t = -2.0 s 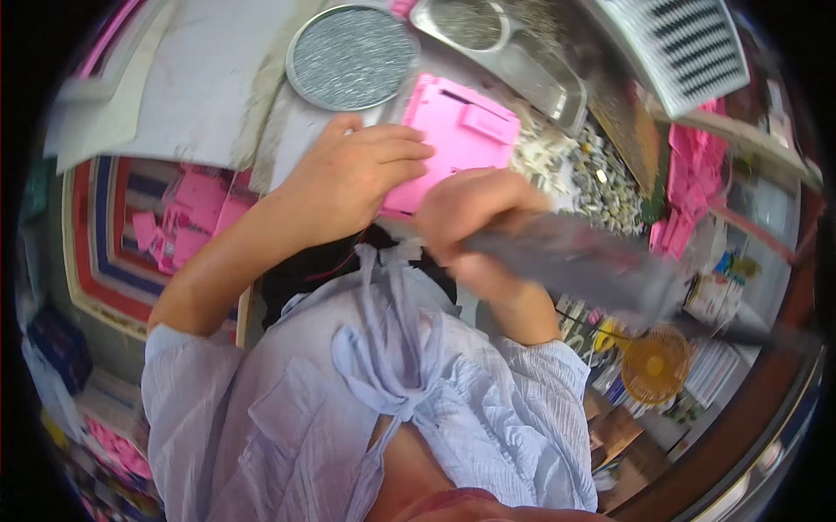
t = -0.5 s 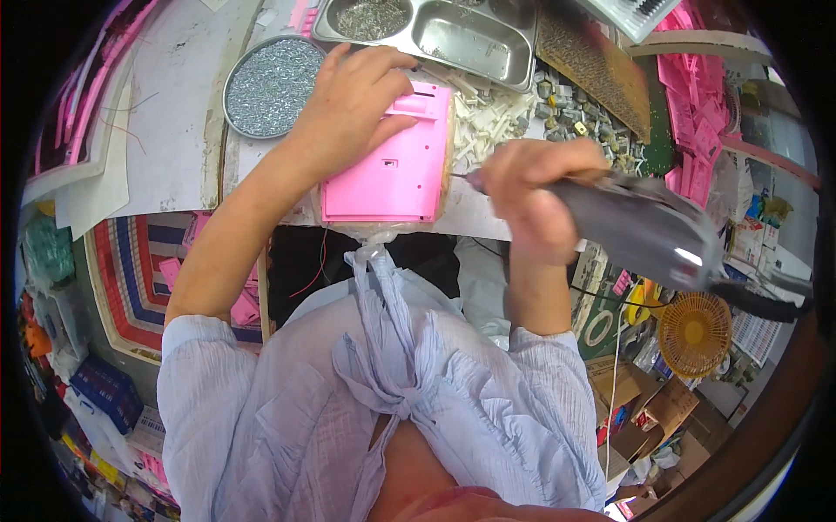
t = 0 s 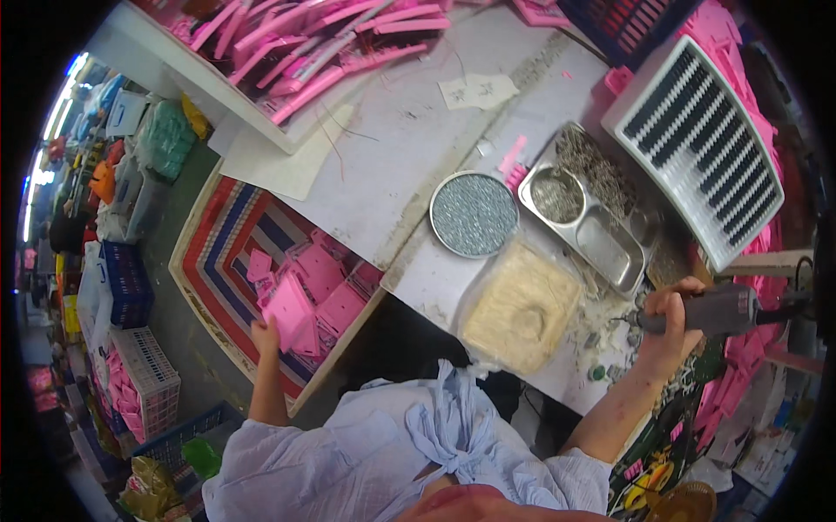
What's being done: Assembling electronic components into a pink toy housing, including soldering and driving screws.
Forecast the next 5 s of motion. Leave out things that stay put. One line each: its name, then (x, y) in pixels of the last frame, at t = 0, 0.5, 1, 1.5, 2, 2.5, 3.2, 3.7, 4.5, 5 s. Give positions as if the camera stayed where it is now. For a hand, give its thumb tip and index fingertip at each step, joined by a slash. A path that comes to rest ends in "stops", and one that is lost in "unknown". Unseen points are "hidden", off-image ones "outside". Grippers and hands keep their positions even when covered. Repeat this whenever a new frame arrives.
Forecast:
grey electric screwdriver: (705, 311) (724, 305) (713, 211) stops
open pink housing with circuit board: hidden (409, 25) (453, 16) (541, 292) (532, 320) (535, 311) stops
left hand: (273, 315)/(266, 322) (447, 35)/(437, 11) outside (580, 257)/(597, 239) (531, 317)/(557, 297) (499, 376)/(532, 363) (430, 348)/(422, 342) (462, 345)/(472, 332) (458, 342)/(466, 334) (457, 339)/(465, 330)
right hand: (674, 295)/(687, 280) (692, 296)/(724, 277) (687, 336)/(731, 340) (602, 275)/(560, 262) (563, 332)/(573, 313) (501, 404)/(497, 386) (479, 345)/(488, 329) (476, 359)/(488, 342) (686, 175)/(692, 155) (531, 355)/(535, 346)

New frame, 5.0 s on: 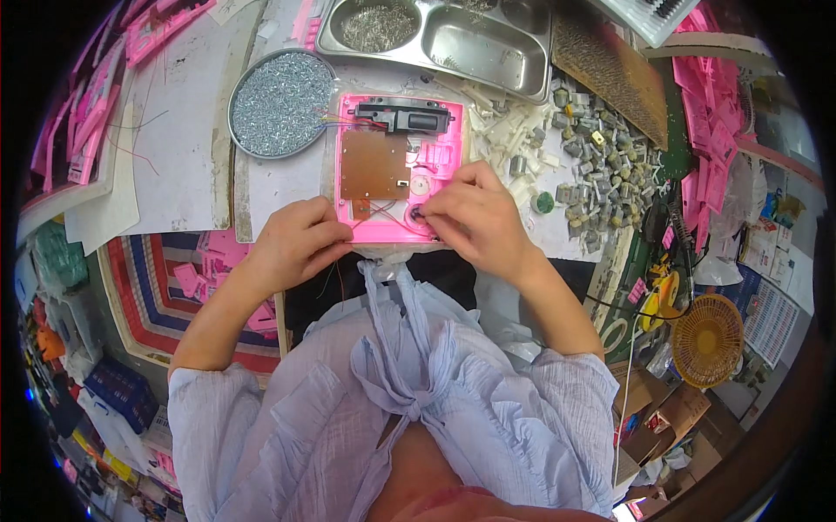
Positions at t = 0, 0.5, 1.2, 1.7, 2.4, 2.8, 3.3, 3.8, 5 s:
white plastic latch: hidden hidden hidden (565, 170) (498, 205) (455, 220) (540, 207) (470, 198) (436, 188)
small metal spring: hidden hidden hidden hidden (426, 148) (413, 201) (528, 194) (440, 196) hidden
left hand: (343, 250)/(342, 237) (344, 250)/(345, 235) (469, 53)/(465, 49) (494, 32)/(500, 27) (425, 154)/(422, 149) (399, 192)/(396, 191) (442, 184)/(438, 172) (405, 171)/(403, 163) (402, 197)/(414, 168)
right hand: (435, 222)/(431, 211) (429, 223)/(426, 209) (524, 148)/(523, 130) (542, 175)/(554, 161) (493, 225)/(507, 196) (456, 240)/(465, 212) (537, 221)/(540, 197) (477, 210)/(483, 191) (556, 153)/(562, 138)

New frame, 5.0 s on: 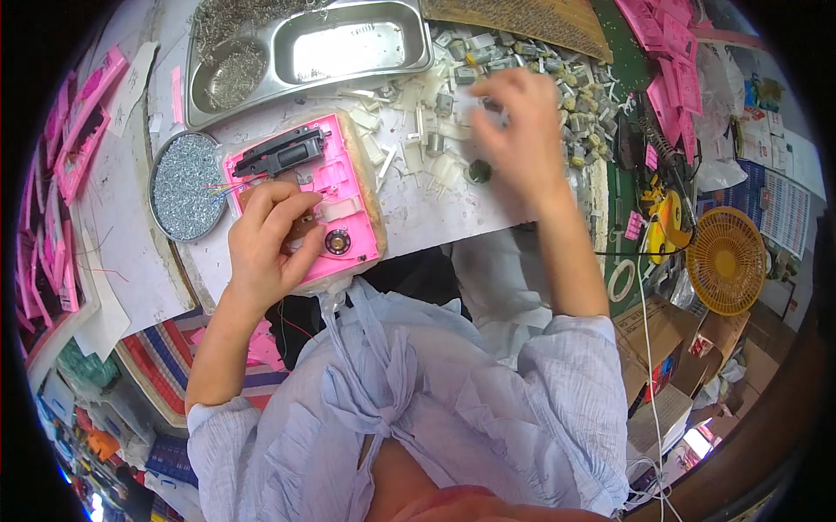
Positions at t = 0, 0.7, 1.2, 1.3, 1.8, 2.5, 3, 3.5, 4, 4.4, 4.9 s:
small grey metal solenoid: hidden (461, 149) (508, 150) (511, 154) (515, 160) (532, 160) (491, 174) (413, 221) (387, 233) (376, 254) (348, 259)
left hand: (320, 227)/(314, 198) (428, 155)/(434, 139) (438, 12)/outside (438, 16)/(440, 4) (428, 2)/(422, 0) outside (400, 221)/(408, 210) (381, 250)/(380, 228) (370, 253)/(360, 228) (356, 262)/(348, 250) (338, 262)/(330, 252)
right hand: (474, 113)/(475, 93) (475, 156)/(460, 130) (504, 168)/(499, 135) (507, 173)/(504, 139) (508, 181)/(508, 146) (519, 181)/(524, 146) (489, 179)/(486, 156) (417, 238)/(406, 194) (389, 254)/(387, 204) (375, 266)/(369, 227) (371, 272)/(358, 252)

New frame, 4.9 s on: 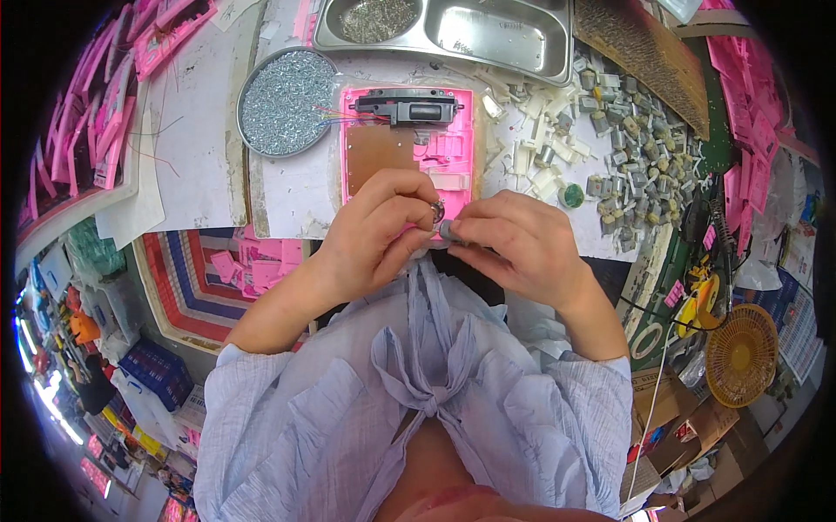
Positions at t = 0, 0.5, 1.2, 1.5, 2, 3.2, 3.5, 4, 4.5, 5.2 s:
small grey metal solenoid: (448, 231) (469, 159) (454, 144) hidden hidden (454, 145) stops
black soldering iron: (718, 238) (718, 238) (718, 238) (718, 238) (718, 238) (718, 238) (718, 238) (725, 260) (588, 234) (533, 221)
left hand: (427, 231)/(428, 218) (369, 147)/(359, 124) (368, 160)/(365, 151) (361, 165)/(355, 154) (343, 181)/(324, 150) (446, 144)/(445, 139) (437, 140)/(437, 133) (431, 149)/(429, 145) (438, 157)/(439, 150) (443, 159)/(435, 153)
right hand: (457, 251)/(460, 228) (471, 177)/(477, 153) (459, 158)/(465, 137) (414, 146)/(400, 128) (404, 141)/(395, 129) (492, 146)/(504, 140) (648, 208)/(659, 206) (735, 294)/(729, 280) (575, 268)/(593, 236) (516, 241)/(532, 221)

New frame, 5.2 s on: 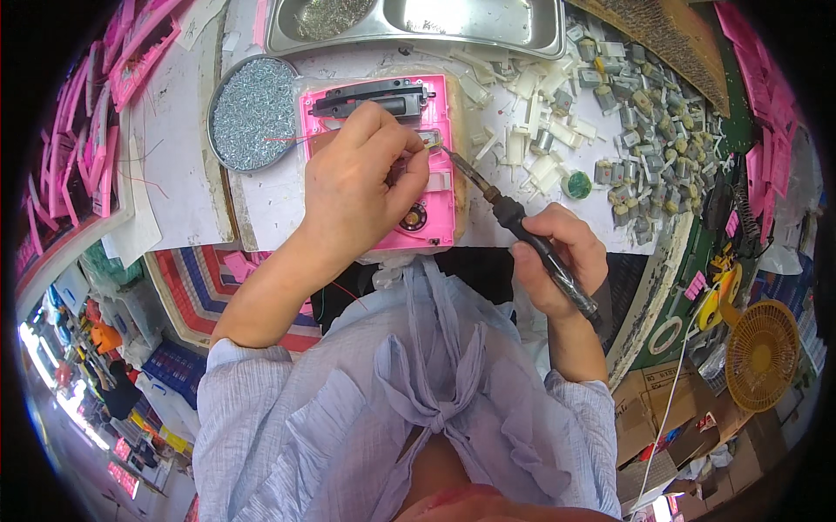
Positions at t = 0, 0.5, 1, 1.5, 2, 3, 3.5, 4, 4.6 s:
black soldering iron: (522, 227) (513, 228) (524, 234) (541, 228) (541, 223) (511, 208) (521, 210) (471, 202) (284, 57)
left hand: (422, 156)/(411, 151) (420, 156)/(413, 152) (413, 153)/(413, 146) (415, 155)/(412, 149) (421, 154)/(413, 148) (416, 145)/(409, 148) (419, 149)/(409, 140) (308, 145)/(300, 136) (378, 128)/(378, 124)
right hand: (510, 245)/(527, 221) (504, 242)/(522, 220) (513, 243)/(531, 226) (521, 242)/(539, 224) (517, 243)/(535, 222) (506, 229)/(520, 210) (515, 229)/(528, 210) (523, 215)/(545, 190) (393, 125)/(383, 53)

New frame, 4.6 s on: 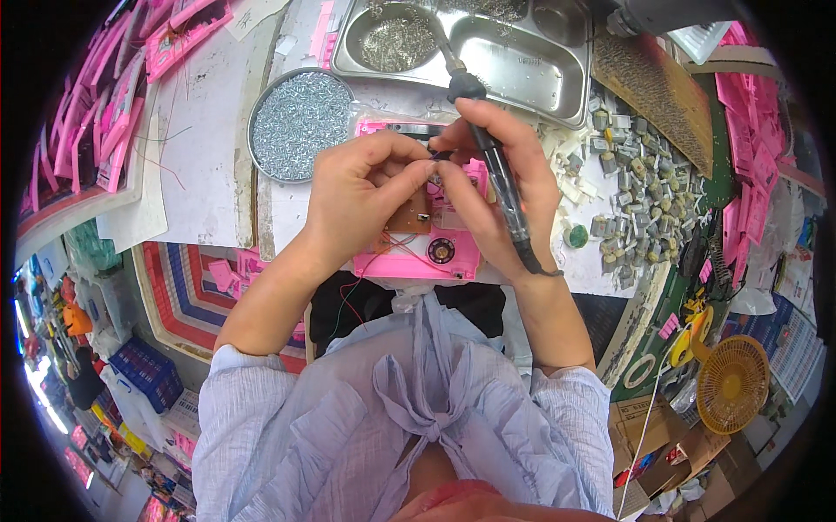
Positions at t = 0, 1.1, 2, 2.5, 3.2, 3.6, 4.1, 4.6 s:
black soldering iron: (478, 117) (463, 141) (508, 242) (500, 238) (505, 239) (499, 239) (493, 232) (493, 232)
left hand: (426, 167)/(425, 162) (420, 176)/(414, 171) (413, 167)/(401, 165) stops
right hand: (445, 168)/(459, 106) (441, 186)/(439, 140) (500, 252)/(505, 235) (489, 250)/(496, 230) (497, 247)/(502, 231) (494, 250)/(497, 232) (485, 241)/(485, 224) (486, 241)/(488, 224)

